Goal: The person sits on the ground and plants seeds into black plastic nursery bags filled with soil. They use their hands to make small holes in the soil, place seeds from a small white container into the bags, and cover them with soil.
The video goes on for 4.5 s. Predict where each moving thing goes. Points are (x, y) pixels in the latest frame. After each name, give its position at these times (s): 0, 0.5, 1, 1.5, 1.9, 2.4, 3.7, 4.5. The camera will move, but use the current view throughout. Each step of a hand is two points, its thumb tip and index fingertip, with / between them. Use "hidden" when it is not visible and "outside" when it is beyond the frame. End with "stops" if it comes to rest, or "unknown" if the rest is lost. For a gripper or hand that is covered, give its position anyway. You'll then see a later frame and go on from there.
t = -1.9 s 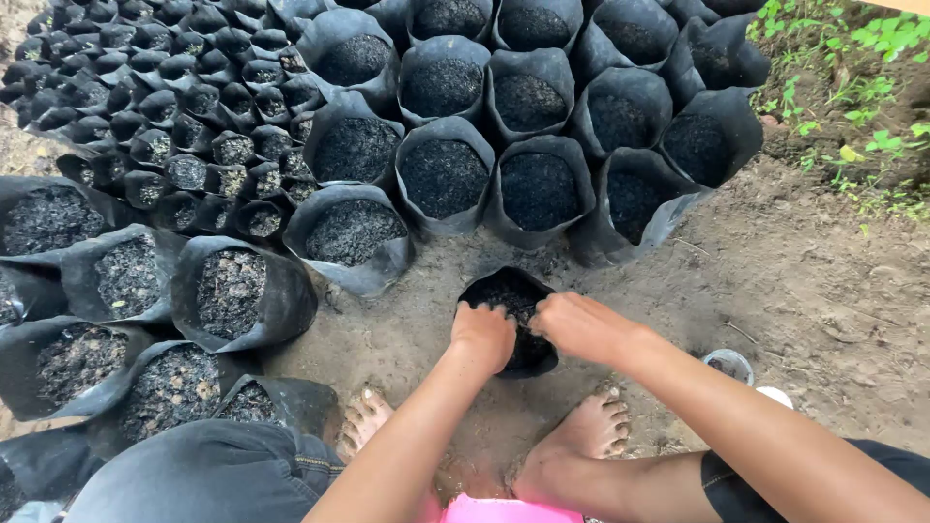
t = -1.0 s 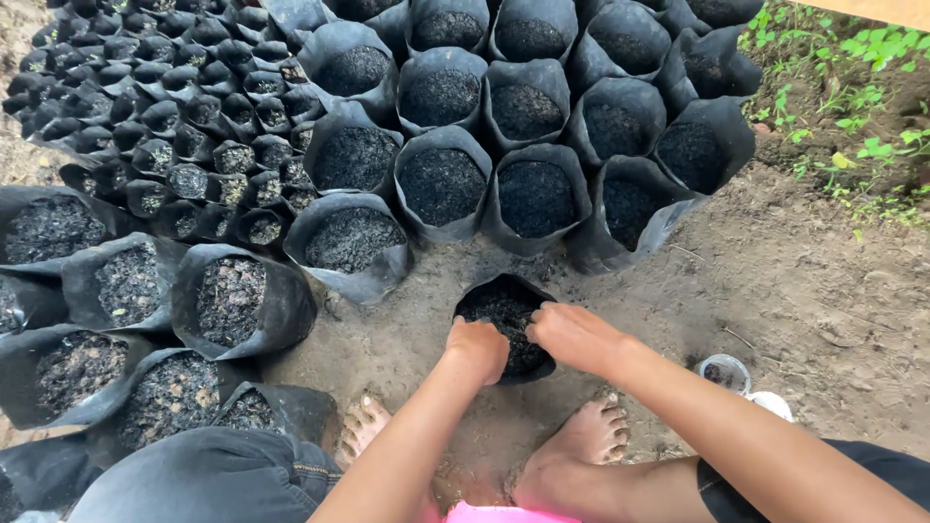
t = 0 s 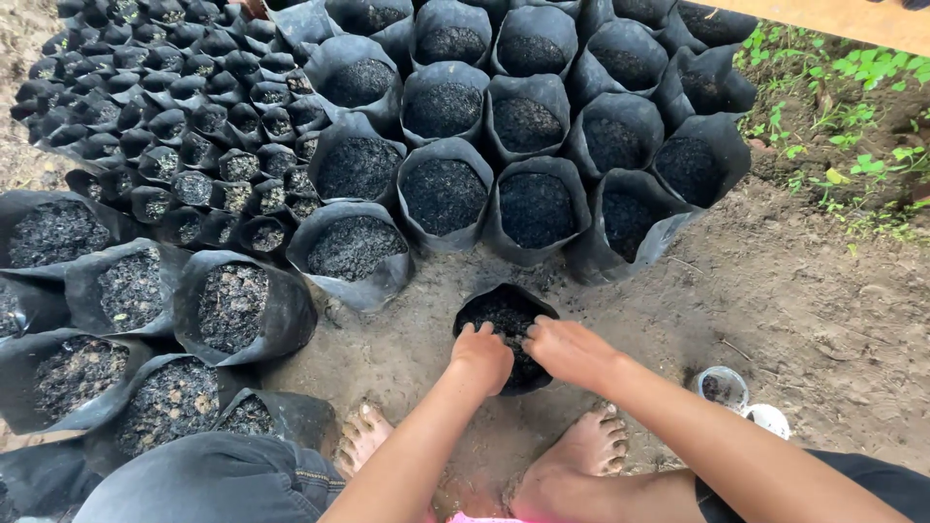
left hand: (486, 369)/(492, 366) (485, 365)/(496, 356) (479, 374)/(493, 365) (479, 369)/(503, 350) (483, 368)/(494, 359) (480, 369)/(495, 359) (479, 368)/(494, 358) (485, 366)/(498, 351)
right hand: (538, 346)/(543, 353) (546, 335)/(553, 346) (539, 343)/(543, 347) (531, 345)/(541, 355) (532, 328)/(539, 334) (530, 343)/(533, 349) (534, 344)/(540, 351) (533, 344)/(548, 355)

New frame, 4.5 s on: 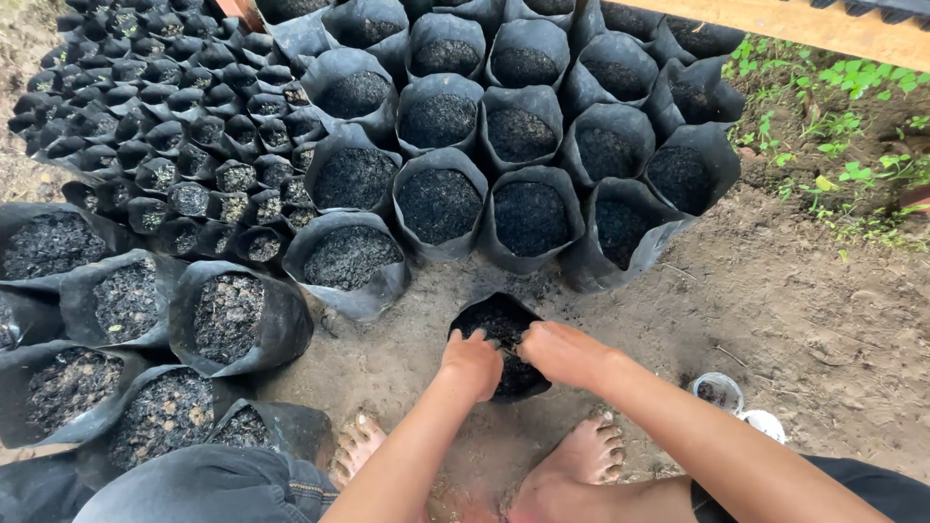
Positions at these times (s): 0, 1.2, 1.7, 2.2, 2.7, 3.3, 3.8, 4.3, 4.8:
right hand: (528, 352)/(544, 363) (529, 351)/(535, 360) (535, 336)/(544, 343) (523, 357)/(540, 370) (517, 344)/(532, 345) (525, 357)/(528, 360) (524, 345)/(525, 346) (526, 349)/(530, 355) (517, 363)/(521, 369)

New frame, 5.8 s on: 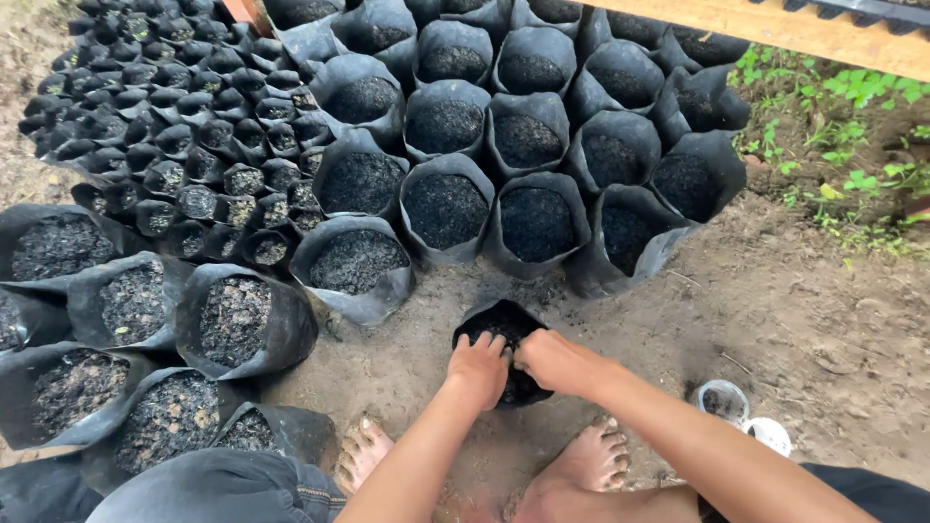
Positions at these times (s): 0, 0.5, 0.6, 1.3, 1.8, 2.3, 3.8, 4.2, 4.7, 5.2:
small wooden stick: (510, 359) (517, 348) (519, 340) (510, 361) (516, 340) hidden hidden (518, 346) (513, 349) (508, 351)
right hand: (525, 364)/(530, 374) (531, 343)/(542, 351) (530, 329)/(542, 343) (522, 366)/(533, 375) (530, 329)/(542, 340) (522, 348)/(527, 359) (529, 352)/(542, 367) (531, 343)/(536, 349) (525, 351)/(535, 362) (527, 350)/(541, 363)

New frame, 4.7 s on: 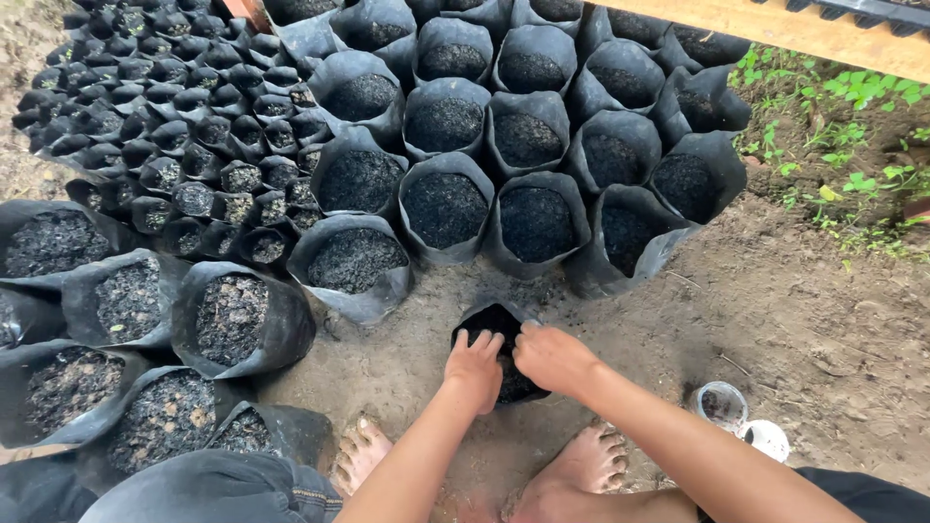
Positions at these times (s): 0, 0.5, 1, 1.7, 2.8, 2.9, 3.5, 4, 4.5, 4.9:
left hand: (482, 382)/(493, 364) (496, 366)/(501, 359) (505, 342)/(496, 350) (495, 359)/(488, 362) (496, 358)/(486, 358) (496, 357)/(487, 360) (498, 358)/(487, 356) (494, 361)/(489, 349) (502, 358)/(499, 344) (494, 360)/(500, 348)
right hand: (523, 352)/(533, 363) (525, 352)/(539, 364) (525, 335)/(545, 343) (528, 339)/(546, 342) (528, 348)/(536, 357) (527, 334)/(538, 344) (514, 360)/(533, 367) (525, 338)/(535, 344) (523, 350)/(534, 365) (521, 342)/(540, 360)

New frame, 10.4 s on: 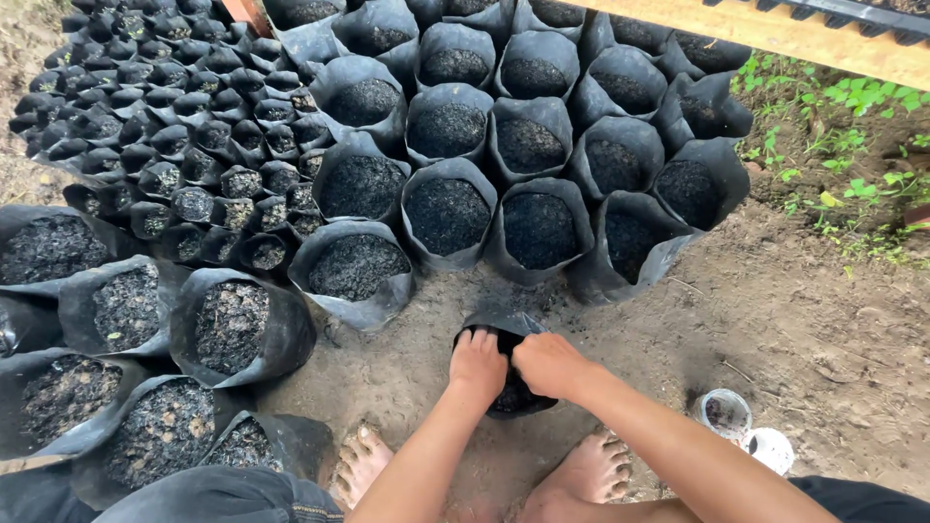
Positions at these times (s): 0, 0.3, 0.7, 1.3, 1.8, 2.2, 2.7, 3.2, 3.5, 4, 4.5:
small wooden stick: hidden hidden hidden hidden hidden (529, 349) (541, 353) (741, 330) (788, 369) (782, 438) (747, 439)
left hand: (502, 362)/(490, 364) (509, 371)/(498, 366) (502, 353)/(500, 360) (503, 356)/(503, 362) (511, 370)/(502, 363) (504, 368)/(500, 354) (507, 371)/(500, 358) (552, 372)/(552, 369) (615, 380)/(617, 389) (671, 407)/(674, 415) (668, 431)/(667, 429)
right hand: (525, 365)/(541, 375) (525, 359)/(538, 363) (523, 358)/(542, 364) (532, 345)/(540, 350) (526, 353)/(527, 353) (548, 342)/(555, 346) (566, 348)/(572, 350) (728, 342)/(763, 357) (797, 390)/(787, 391) (792, 445)/(791, 451) (766, 471)/(765, 461)

